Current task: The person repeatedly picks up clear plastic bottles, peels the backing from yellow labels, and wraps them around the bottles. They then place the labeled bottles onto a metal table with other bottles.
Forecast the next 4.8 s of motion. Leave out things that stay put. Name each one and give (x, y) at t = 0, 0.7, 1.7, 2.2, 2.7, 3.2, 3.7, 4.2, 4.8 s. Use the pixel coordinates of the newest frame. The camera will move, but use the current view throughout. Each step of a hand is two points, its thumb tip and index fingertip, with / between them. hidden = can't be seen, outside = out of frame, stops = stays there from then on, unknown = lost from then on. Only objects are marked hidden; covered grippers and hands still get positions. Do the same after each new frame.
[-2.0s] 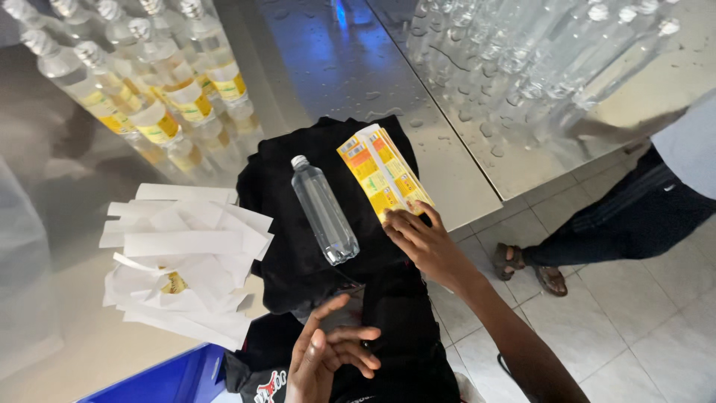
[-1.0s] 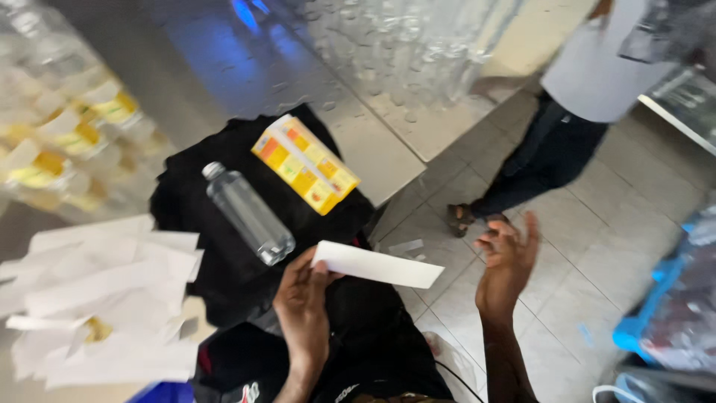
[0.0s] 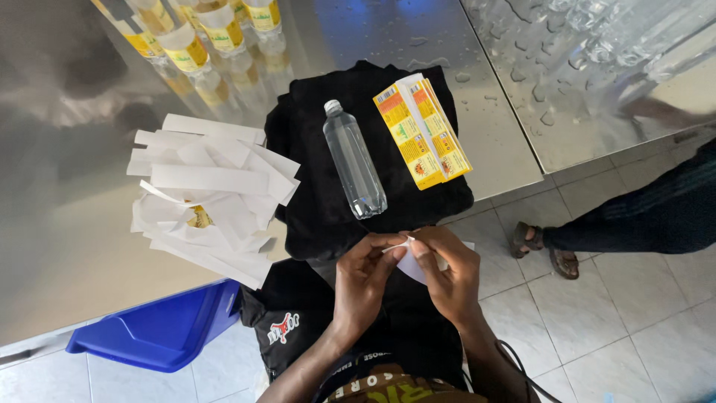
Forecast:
yellow label: (414, 260) (394, 257) (448, 257) (413, 266) (414, 203) (469, 199) (450, 240) (445, 258) (424, 249)
white backing paper strip: hidden hidden hidden hidden (300, 196) (214, 174) stops
left hand: (403, 250)/(405, 240) (387, 228)/(371, 201) (438, 311)/(445, 258) (399, 269)/(417, 265) (244, 196)/(254, 181) (149, 165)/(113, 160) (446, 235)/(452, 219) (445, 248)/(450, 236) (401, 214)/(414, 225)
right hand: (417, 246)/(408, 241) (507, 262)/(477, 251) (457, 272)/(453, 267) (424, 281)/(415, 278) (473, 221)/(466, 213) (512, 213)/(504, 201) (478, 251)/(468, 226) (468, 261)/(453, 239) (457, 256)/(442, 236)

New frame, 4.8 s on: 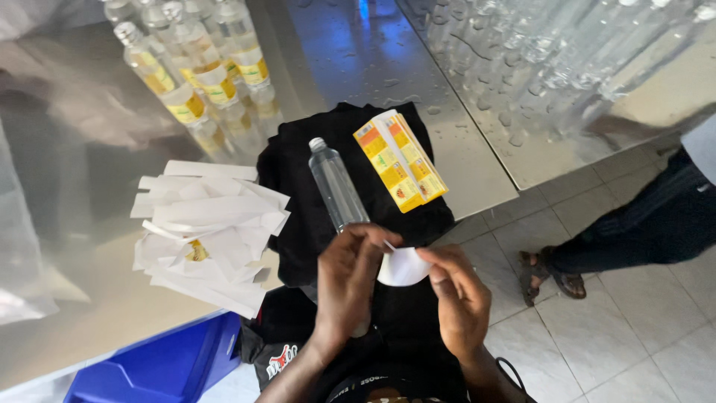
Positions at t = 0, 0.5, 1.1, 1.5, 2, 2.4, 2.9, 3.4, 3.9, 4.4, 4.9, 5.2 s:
clear plastic bottle: (338, 188) (338, 188) (338, 188) (338, 188) (338, 188) (338, 188) (338, 188) (338, 188) (338, 188) (338, 180) (334, 222) (347, 239)
yellow label: (403, 266) (484, 219) (403, 194) (353, 221) (334, 216) (369, 227) (356, 210) (348, 208) (349, 210) (351, 209) (372, 247) (389, 255)
left hand: (378, 234)/(390, 244) (157, 203)/(166, 201) (265, 233)/(267, 213) (353, 239)/(355, 238) (320, 227)/(322, 222) (362, 242)/(331, 196) (347, 239)/(343, 232) (339, 219)/(330, 218) (341, 226)/(328, 221) (347, 215)/(333, 210) (323, 227)/(298, 202) (347, 247)/(321, 219)
right hand: (435, 271)/(421, 254) (535, 223)/(545, 202) (447, 196)/(448, 186) (371, 243)/(369, 208) (379, 253)/(360, 249) (372, 239)/(371, 237) (371, 218)/(373, 214) (369, 198)/(373, 199) (366, 202)/(372, 198) (357, 223)/(379, 209) (379, 277)/(411, 205) (370, 290)/(391, 247)

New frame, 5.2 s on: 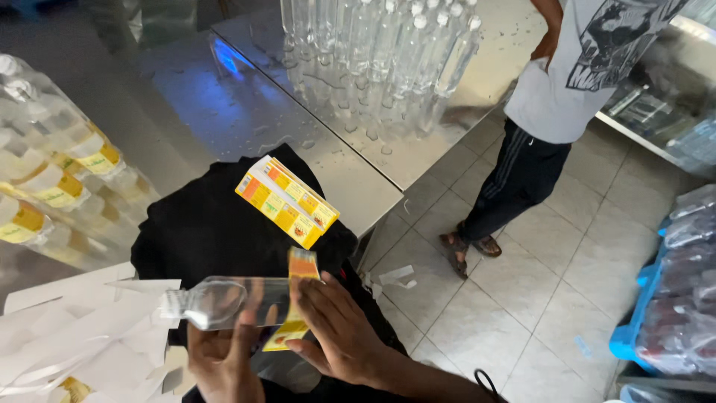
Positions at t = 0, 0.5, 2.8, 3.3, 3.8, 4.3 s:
clear plastic bottle: (246, 303) (273, 310) (64, 170) stops
clear plastic bottle: hidden hidden (410, 65) (259, 167) (217, 264) (217, 264)
yellow label: (298, 300) (317, 316) (89, 187) stops
left hand: (251, 311)/(217, 292) (288, 327)/(252, 303) (219, 367)/(217, 338) outside outside (260, 363)/(261, 334)
right hand: (286, 346)/(294, 293) (314, 337)/(290, 281) (398, 56)/(428, 24) (249, 148)/(247, 108) (277, 225)/(244, 215) (344, 238)/(341, 229)

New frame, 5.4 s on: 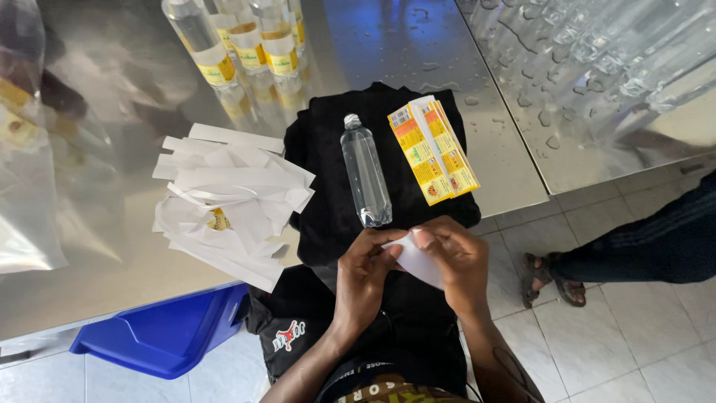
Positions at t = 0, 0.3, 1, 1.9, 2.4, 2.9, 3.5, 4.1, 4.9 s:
yellow label: (416, 257) (362, 225) (387, 237) (405, 219) (488, 187) (379, 219) (364, 202) (390, 200) (374, 194)
white backing paper strip: hidden hidden hidden (329, 211) (248, 167) stops
left hand: (396, 246)/(403, 234) (338, 211)/(337, 192) (390, 275)/(403, 251) (286, 192)/(304, 204) (170, 142)/(152, 138) (375, 218)/(367, 204) (346, 199)/(352, 197) (369, 215)/(344, 160) (357, 203)/(346, 196)
right hand: (422, 234)/(416, 234) (445, 281)/(441, 280) (425, 251)/(421, 246) (446, 226)/(441, 223) (521, 207)/(513, 195) (419, 258)/(392, 219) (402, 198)/(402, 195) (409, 206)/(409, 207) (399, 192)/(403, 188)

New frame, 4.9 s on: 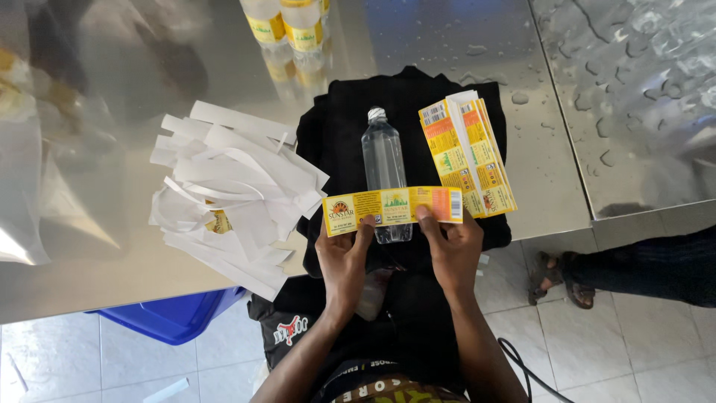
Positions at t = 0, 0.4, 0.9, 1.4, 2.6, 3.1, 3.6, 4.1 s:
clear plastic bottle: (386, 175) (386, 175) (386, 175) (386, 175) (389, 183) (380, 238) (431, 289) (561, 272)
yellow label: (393, 208) (390, 207) (393, 206) (387, 201) (384, 216) (420, 261) (452, 319) (485, 251)
left hand: (373, 218)/(361, 207) (370, 221)/(358, 206) (374, 218)/(363, 196) (377, 209)/(361, 190) (326, 223)/(329, 216) (394, 234)/(348, 185) (460, 305)/(424, 222) (482, 325)/(482, 297)
right hand: (421, 210)/(426, 203) (416, 206)/(422, 196) (409, 208)/(425, 205) (403, 199)/(448, 163) (401, 248)/(395, 227) (427, 289)/(456, 257) (449, 339)/(431, 249) (527, 282)/(572, 235)

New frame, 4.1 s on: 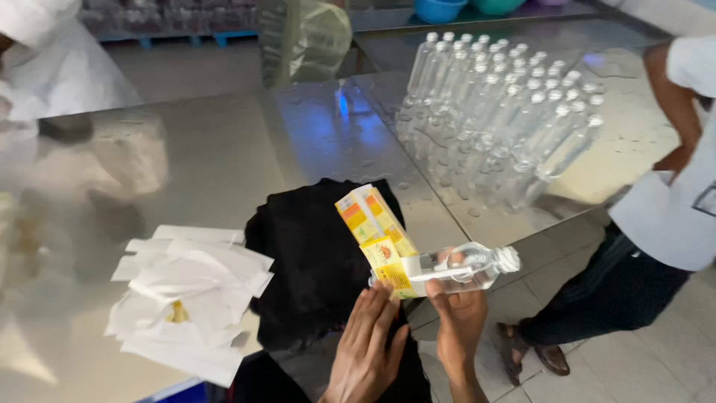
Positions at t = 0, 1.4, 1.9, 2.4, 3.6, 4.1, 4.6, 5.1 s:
clear plastic bottle: (445, 270) (195, 146) stops
clear plastic bottle: hidden hidden hidden (412, 124) (319, 250) (326, 242) stops
yellow label: (393, 269) (204, 168) stops
right hand: (428, 285)/(451, 251) (204, 166)/(215, 129) (475, 92)/(509, 77) (419, 108)/(443, 95) (317, 251)/(332, 226) (335, 366)/(314, 339) (433, 342)/(390, 306) (385, 229)/(387, 214)

